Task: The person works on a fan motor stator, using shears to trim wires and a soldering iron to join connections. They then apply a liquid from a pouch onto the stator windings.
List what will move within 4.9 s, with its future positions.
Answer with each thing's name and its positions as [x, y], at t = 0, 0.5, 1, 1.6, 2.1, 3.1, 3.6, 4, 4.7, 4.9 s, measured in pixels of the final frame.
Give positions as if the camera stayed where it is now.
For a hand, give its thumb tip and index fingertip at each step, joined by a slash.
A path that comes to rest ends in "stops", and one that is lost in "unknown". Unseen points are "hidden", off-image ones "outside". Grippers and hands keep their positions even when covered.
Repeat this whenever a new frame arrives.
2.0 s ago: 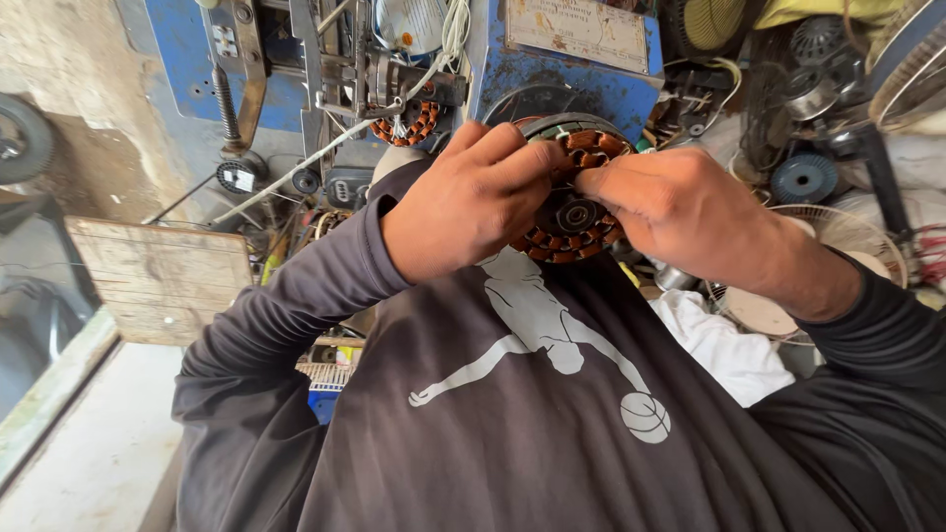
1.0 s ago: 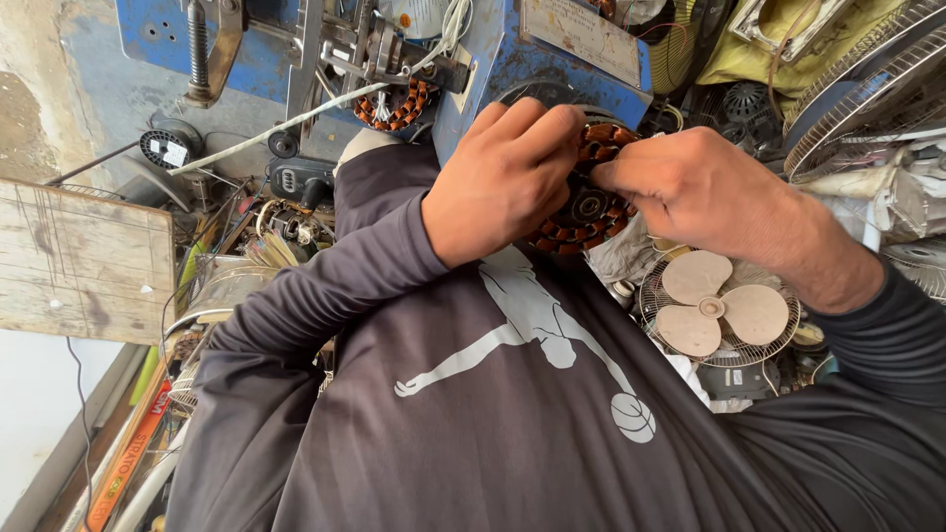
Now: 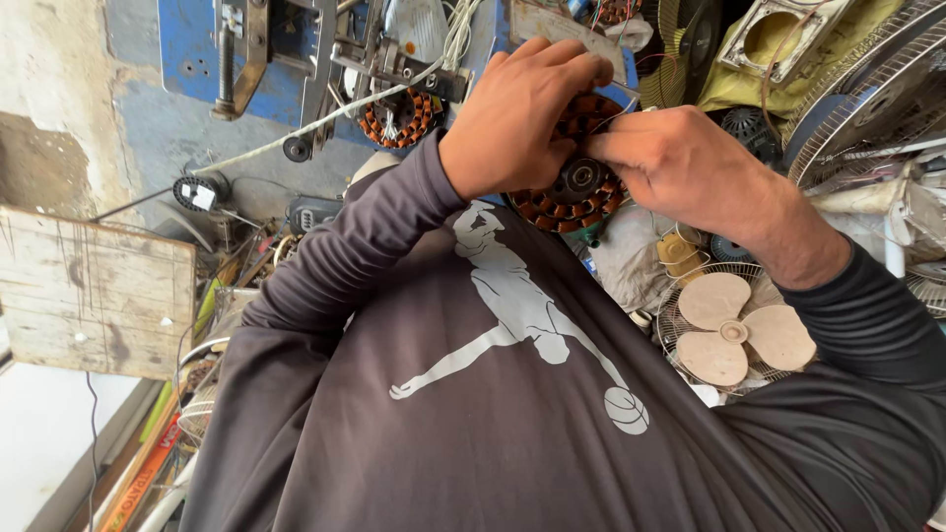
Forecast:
thin white tie string: [609, 121] [605, 126] [611, 127] [602, 130] [593, 139] [600, 132] [611, 115] [602, 127] [590, 150] [594, 142]
left hand: [560, 142]/[602, 79] [574, 150]/[592, 94] [571, 156]/[594, 89] [571, 151]/[584, 86] [569, 151]/[579, 82] [570, 142]/[589, 77] [611, 150]/[612, 122] [601, 136]/[608, 126] [522, 195]/[537, 195] [521, 198]/[530, 196]
right hand: [618, 160]/[600, 154] [633, 129]/[625, 126] [640, 71]/[643, 82] [628, 141]/[634, 135] [600, 124]/[625, 95] [614, 131]/[611, 120] [616, 127]/[611, 118] [618, 125]/[611, 117] [627, 114]/[645, 125] [625, 109]/[641, 124]

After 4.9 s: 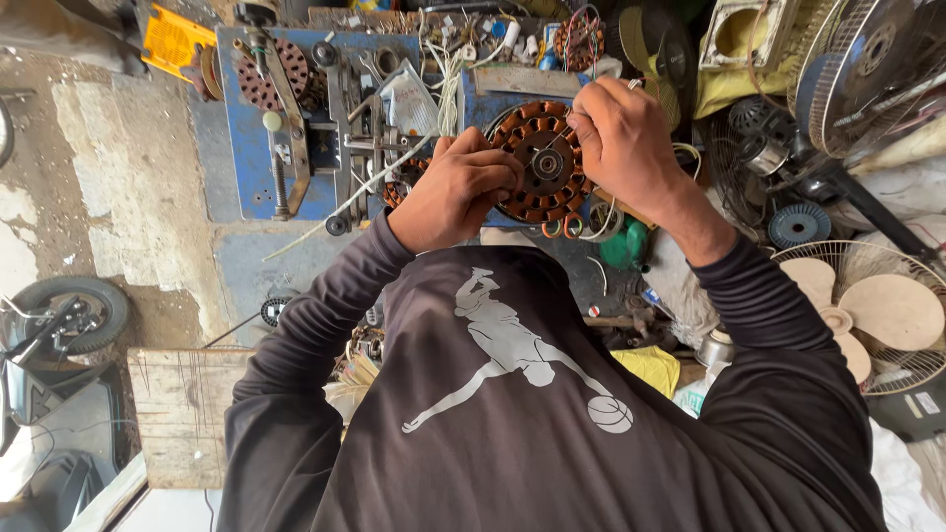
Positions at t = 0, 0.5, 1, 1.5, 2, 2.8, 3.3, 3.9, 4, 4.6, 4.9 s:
orange-handled scissors: [562, 225] [562, 225] [562, 225] [562, 225] [562, 225] [578, 228] [587, 220] [595, 223] [585, 214] [577, 199] [571, 197]
thin white tie string: [550, 143] [539, 124] [539, 124] hidden hidden hidden hidden hidden hidden hidden hidden
left hand: [501, 200]/[507, 195] [512, 195]/[468, 118] [515, 220]/[500, 94] [509, 153]/[565, 136] [548, 145]/[552, 131] [590, 142]/[595, 119] [571, 133]/[569, 120] [574, 149]/[573, 131] [565, 147]/[563, 130] [532, 158]/[530, 149] [523, 164]/[522, 155]
right hand: [568, 113]/[585, 120] [570, 109]/[563, 111] [580, 165]/[592, 115] [610, 210]/[620, 187] [627, 209]/[633, 197] [565, 231]/[581, 208] [583, 228]/[591, 213] [627, 242]/[580, 249] [614, 230]/[568, 245] [599, 213]/[571, 234] [585, 221]/[570, 233]

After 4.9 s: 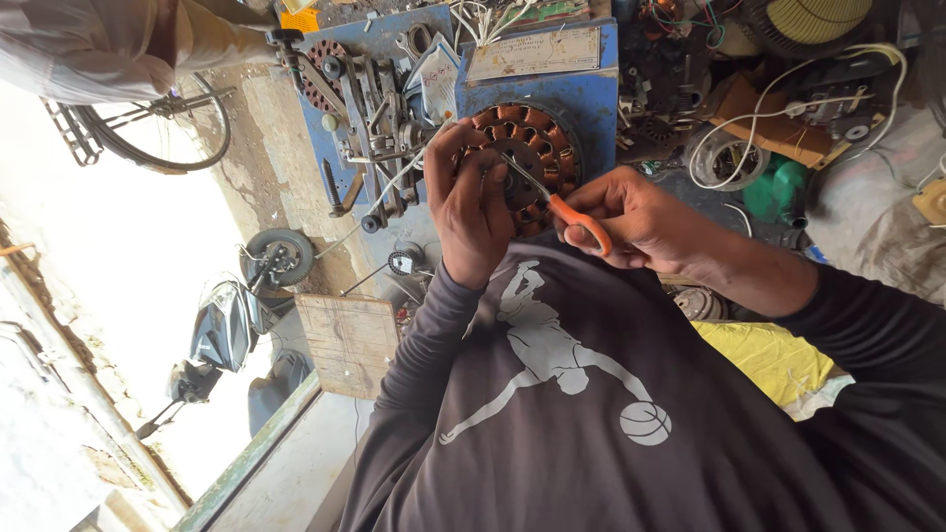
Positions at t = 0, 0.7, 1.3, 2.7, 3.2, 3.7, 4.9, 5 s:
orange-handled scissors: [554, 202] [549, 208] [545, 209] [557, 196] [545, 189] [543, 184] [542, 205] [538, 204]
right hand: [570, 233]/[564, 240] [558, 246]/[552, 244] [554, 251]/[547, 245] [571, 229]/[570, 227] [560, 217]/[560, 223] [563, 206]/[558, 223] [553, 241]/[550, 238] [556, 245]/[550, 235]

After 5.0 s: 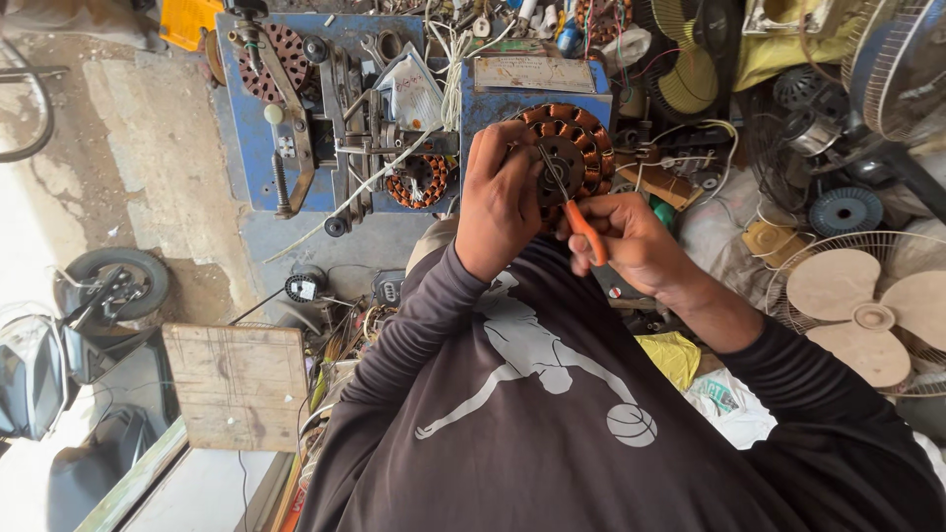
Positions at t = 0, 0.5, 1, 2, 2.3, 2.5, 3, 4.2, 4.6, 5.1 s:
orange-handled scissors: [571, 205] [564, 207] [559, 201] [558, 201] [556, 200] [559, 202] [554, 201] [549, 201] stops
left hand: [532, 166]/[534, 154] [523, 168]/[523, 156] [518, 165]/[518, 152] [518, 175]/[524, 145] [518, 178]/[523, 147] [516, 179]/[524, 151] [516, 183]/[523, 148] [510, 187]/[520, 157] stops
right hand: [579, 245]/[571, 237] [571, 235]/[564, 238] [553, 238]/[561, 246] [565, 227]/[559, 240] [559, 232]/[558, 243] [551, 237]/[556, 243] [561, 221]/[556, 235] [552, 230]/[555, 238] [537, 240]/[544, 247] [543, 236]/[545, 244]

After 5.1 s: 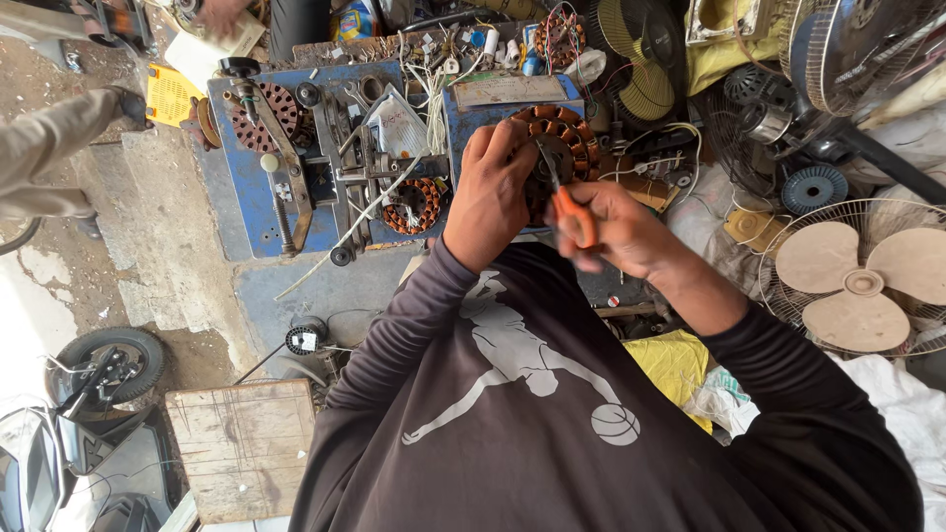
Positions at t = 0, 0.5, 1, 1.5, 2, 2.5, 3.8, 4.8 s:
copper-wound fan stator: [545, 158] [545, 158] [545, 158] [545, 158] [545, 158] [545, 158] [504, 173] [513, 142]
orange-handled scissors: [562, 195] [563, 194] [646, 160] [582, 224] [543, 207] stops
left hand: [522, 185]/[534, 152] [518, 182]/[534, 149] [484, 182]/[497, 158] [197, 260]/[183, 248] [174, 243]/[132, 230] [217, 222]/[176, 208] [546, 138]/[551, 66] [509, 205]/[488, 160]
right hand: [564, 221]/[565, 230] [571, 210]/[565, 222] [642, 183]/[621, 161] [578, 232]/[596, 223] [603, 216]/[611, 201] [495, 245]/[523, 129] [538, 237]/[604, 135] [504, 206]/[527, 149]

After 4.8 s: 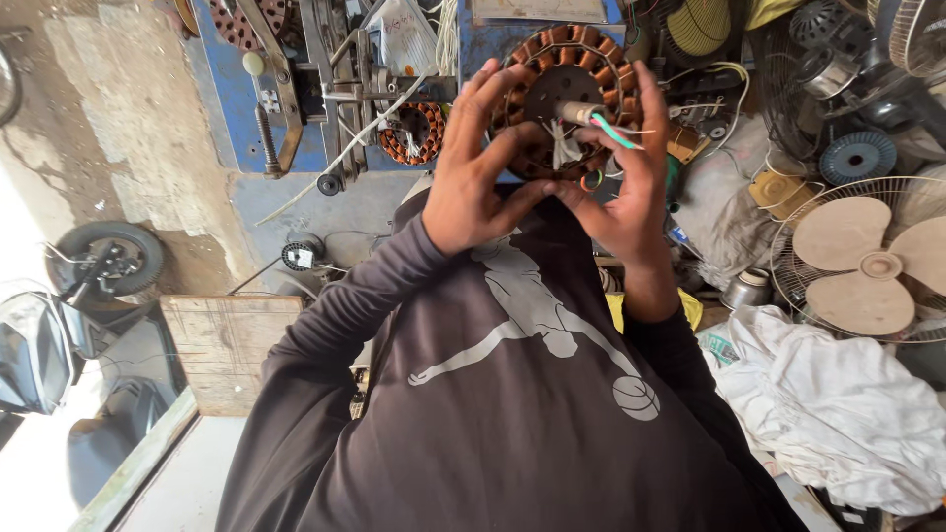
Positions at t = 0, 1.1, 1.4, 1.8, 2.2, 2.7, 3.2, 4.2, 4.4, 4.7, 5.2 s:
copper-wound fan stator: [565, 100] [564, 97] [574, 90] [583, 84] [589, 78] [597, 78] [600, 130] [498, 292] stops
left hand: [554, 187]/[538, 134] [548, 181]/[549, 149] [555, 174]/[560, 146] [564, 172]/[560, 137] [568, 165]/[562, 131] [563, 163]/[559, 128] [566, 200]/[565, 146] [459, 288]/[456, 260] [384, 274]/[371, 246] [319, 271]/[296, 244] [85, 313]/[27, 292]
right hand: [548, 187]/[584, 124] [544, 179]/[571, 119] [553, 173]/[578, 115] [560, 166]/[587, 118] [566, 159]/[584, 111] [571, 152]/[587, 101] [601, 160]/[651, 76] [661, 210]/[673, 203] [678, 213]/[690, 198] [726, 190]/[720, 182] [676, 170]/[691, 159]

